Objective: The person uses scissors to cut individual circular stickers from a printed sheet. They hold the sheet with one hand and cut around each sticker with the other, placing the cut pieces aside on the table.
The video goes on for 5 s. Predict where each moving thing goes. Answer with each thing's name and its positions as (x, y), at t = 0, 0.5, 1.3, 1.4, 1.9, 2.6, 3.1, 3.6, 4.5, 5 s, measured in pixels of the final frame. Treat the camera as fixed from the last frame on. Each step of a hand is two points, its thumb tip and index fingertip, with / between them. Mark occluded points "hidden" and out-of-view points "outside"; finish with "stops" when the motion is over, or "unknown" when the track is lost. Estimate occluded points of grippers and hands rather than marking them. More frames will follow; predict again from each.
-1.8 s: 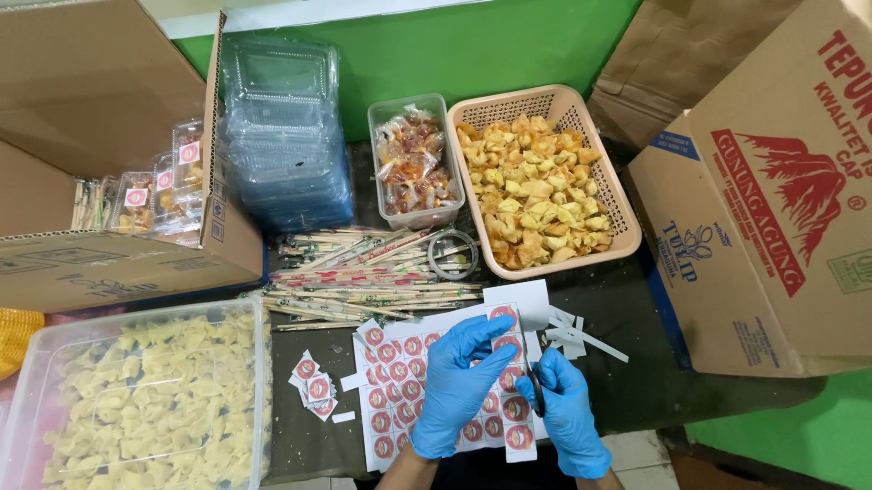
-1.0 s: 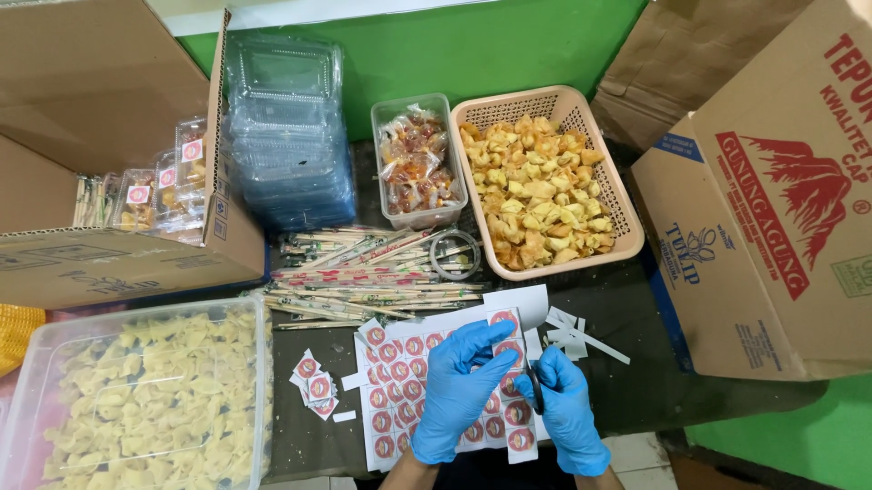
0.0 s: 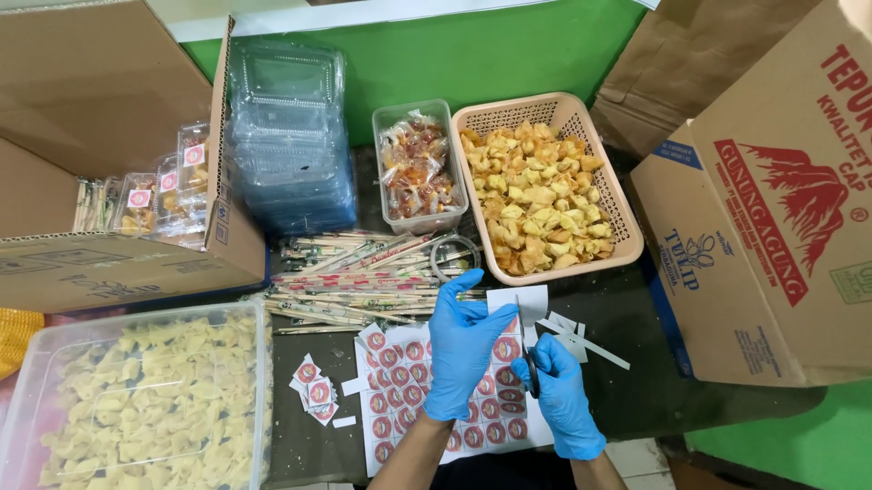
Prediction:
black-handled scissors: (527, 357) (528, 353) (589, 337) (599, 338) (568, 359) (543, 377) (522, 382) stops
strip of round red stickers: (507, 354) (508, 356) (485, 335) (475, 335) (459, 334) (468, 341) (475, 348) stops
long white paper offcut: (534, 338) (540, 343) (557, 399) (557, 399) (570, 406) (578, 369) stops
left hand: (510, 307)/(478, 275) (512, 313)/(486, 281) (491, 318)/(489, 305) (477, 313)/(471, 331) (460, 312)/(463, 322) (490, 331)/(491, 339) (497, 346)/(489, 342) (497, 343)/(497, 350) stops
right hand: (520, 362)/(539, 373) (522, 355)/(534, 369) (577, 339)/(593, 364) (586, 338)/(597, 351) (535, 377)/(576, 340) (528, 389)/(521, 370) (504, 396)/(498, 384) stops

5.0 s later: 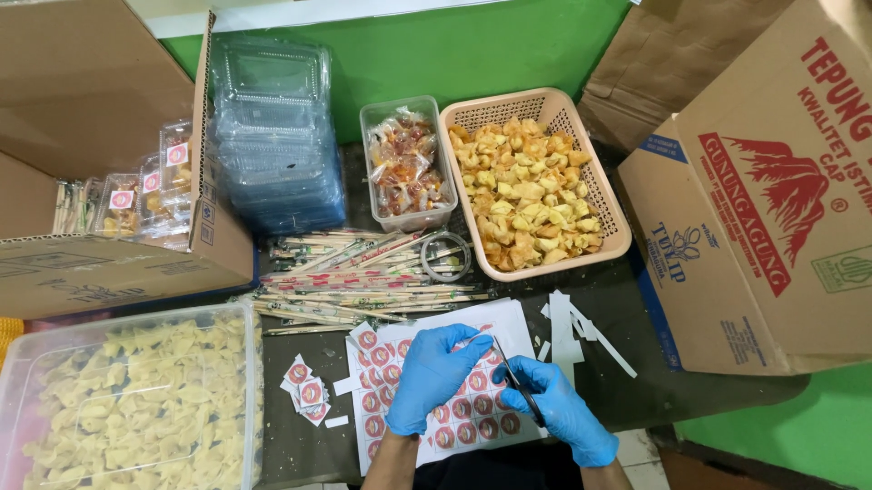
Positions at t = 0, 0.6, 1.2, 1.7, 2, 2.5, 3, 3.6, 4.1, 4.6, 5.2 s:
black-handled scissors: (512, 376) (511, 377) (512, 376) (518, 376) (530, 379) (554, 374) (537, 392) (499, 389) stops
strip of round red stickers: (466, 342) (466, 341) (467, 341) (478, 344) (492, 346) (509, 350) (468, 349) (462, 354) stops
left hand: (488, 338)/(489, 339) (487, 337)/(488, 342) (487, 335)/(490, 347) (499, 339)/(484, 365) (516, 343)/(511, 359) (512, 350)/(511, 366) (487, 341)/(475, 332) (480, 351)/(461, 376) (483, 351)/(465, 378) (483, 349)/(463, 377) (476, 350)/(475, 328)
right hand: (498, 390)/(489, 379) (496, 391)/(488, 377) (497, 393)/(492, 378) (501, 392)/(497, 378) (513, 389)/(508, 377) (543, 378)/(534, 376) (518, 394)/(516, 388) (488, 401)/(478, 390) (489, 400)/(480, 384) stops

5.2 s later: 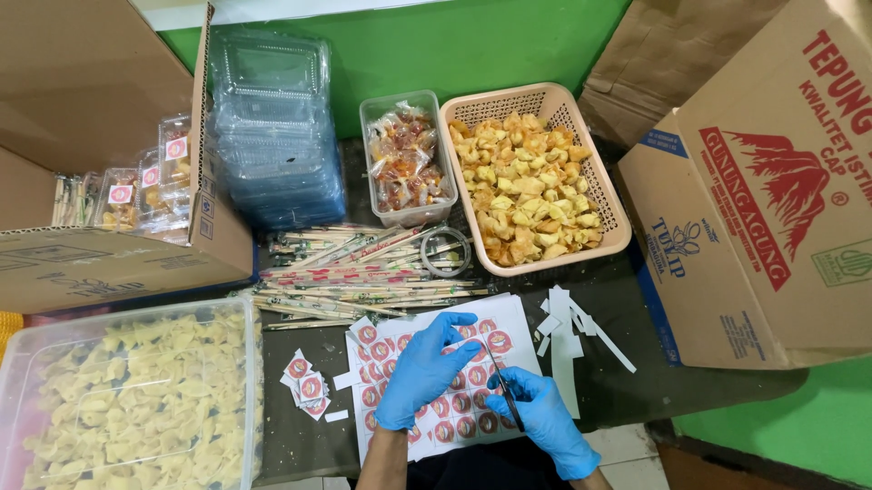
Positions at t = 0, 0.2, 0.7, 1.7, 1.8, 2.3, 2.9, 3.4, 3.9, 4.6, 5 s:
left hand: (476, 344)/(475, 322) (476, 342)/(475, 321) (479, 341)/(479, 354) (487, 344)/(488, 354) (480, 347)/(455, 370) (453, 346)/(436, 371) (474, 344)/(450, 366) (476, 346)/(454, 367) (475, 344)/(448, 365) (475, 344)/(447, 364) (480, 352)/(447, 367)
right hand: (485, 397)/(482, 376) (485, 397)/(482, 376) (487, 396)/(482, 377) (490, 386)/(483, 377) (491, 381)/(484, 368) (498, 375)/(499, 395) (480, 396)/(473, 390) (482, 394)/(473, 384) (482, 393)/(473, 381) (479, 396)/(476, 387) (482, 392)/(478, 388)

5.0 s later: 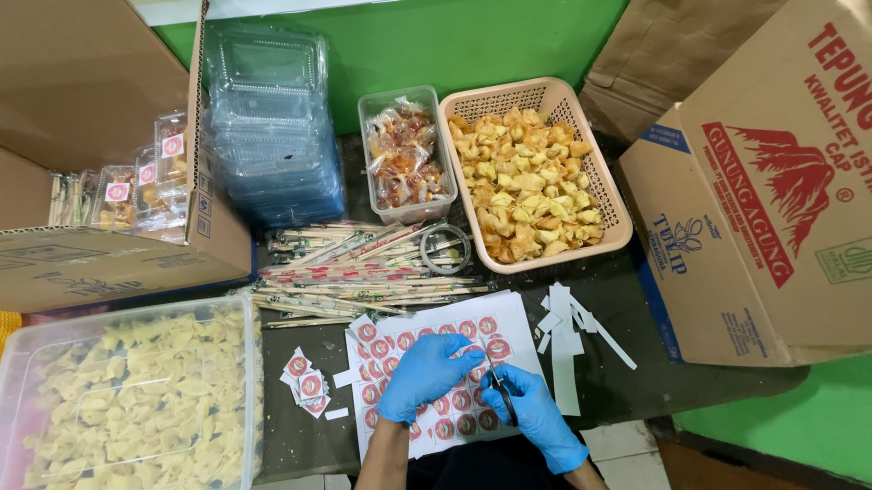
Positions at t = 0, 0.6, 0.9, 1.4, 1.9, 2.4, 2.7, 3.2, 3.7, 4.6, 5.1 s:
strip of round red stickers: (465, 354) (456, 354) (449, 345) (456, 348) (458, 349) (459, 347) (460, 349) (466, 355) (455, 354) stops
left hand: (480, 349)/(447, 365) (458, 357)/(435, 372) (455, 343)/(429, 364) (469, 345)/(439, 366) (473, 346)/(440, 365) (471, 344)/(442, 366) (474, 347)/(447, 369) (479, 352)/(448, 369) (455, 358)/(436, 382) (463, 345)/(445, 378) (465, 347)/(445, 378)

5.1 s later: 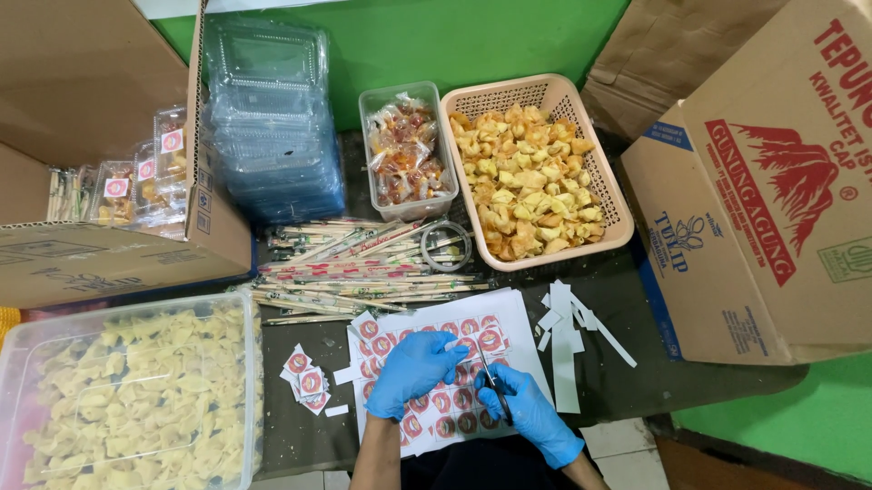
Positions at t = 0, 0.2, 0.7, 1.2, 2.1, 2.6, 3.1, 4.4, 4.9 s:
black-handled scissors: (489, 377) (489, 377) (491, 376) (493, 376) (504, 368) (529, 359) (537, 370) (536, 378) (534, 376)
strip of round red stickers: (458, 344) (458, 344) (461, 347) (465, 350) (481, 363) (494, 359) (504, 346) (513, 345) (512, 344)
left hand: (467, 344)/(447, 375) (466, 344)/(447, 374) (468, 346)/(447, 376) (468, 353)/(446, 373) (483, 366)/(448, 371) (496, 365)/(483, 366) (515, 342)/(487, 361) (525, 342)/(515, 360) (522, 341)/(512, 362)
right hand: (478, 388)/(476, 392) (478, 388)/(477, 392) (477, 388)/(478, 391) (479, 385)/(478, 387) (482, 378)/(486, 360) (505, 369)/(510, 351) (522, 377)/(518, 365) (522, 388)/(513, 374) (518, 387)/(514, 380)

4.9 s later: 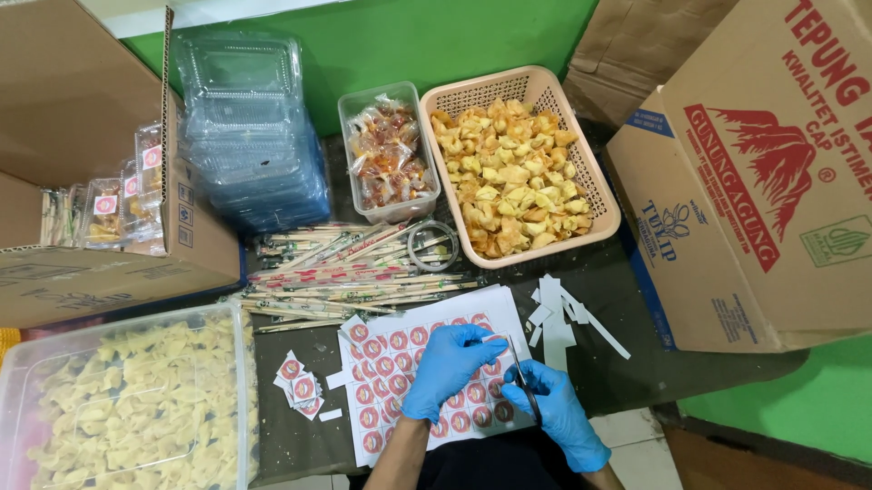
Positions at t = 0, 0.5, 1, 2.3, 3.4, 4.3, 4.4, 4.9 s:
black-handled scissors: (520, 374) (522, 376) (529, 375) (539, 353) (530, 352) (531, 355) (531, 357) (524, 377)
strip of round red stickers: (495, 343) (495, 342) (506, 345) (456, 329) (461, 329) (461, 329) (461, 329) hidden
shorter strip of round red stickers: (371, 350) (371, 350) (371, 350) (371, 350) (369, 351) (368, 346) (360, 353) (461, 347)
left hand: (504, 340)/(494, 362) (503, 339)/(493, 360) (514, 343)/(499, 362) (454, 335)/(448, 317) (367, 354)/(323, 340) (339, 352)/(337, 346) (332, 351)/(337, 348) (471, 347)/(477, 323)
right hand: (504, 386)/(501, 378) (504, 386)/(503, 380) (511, 382)/(509, 379) (523, 358)/(519, 355) (513, 357)/(511, 355) (516, 360)/(511, 357) (516, 360)/(510, 360) (506, 388)/(501, 375)

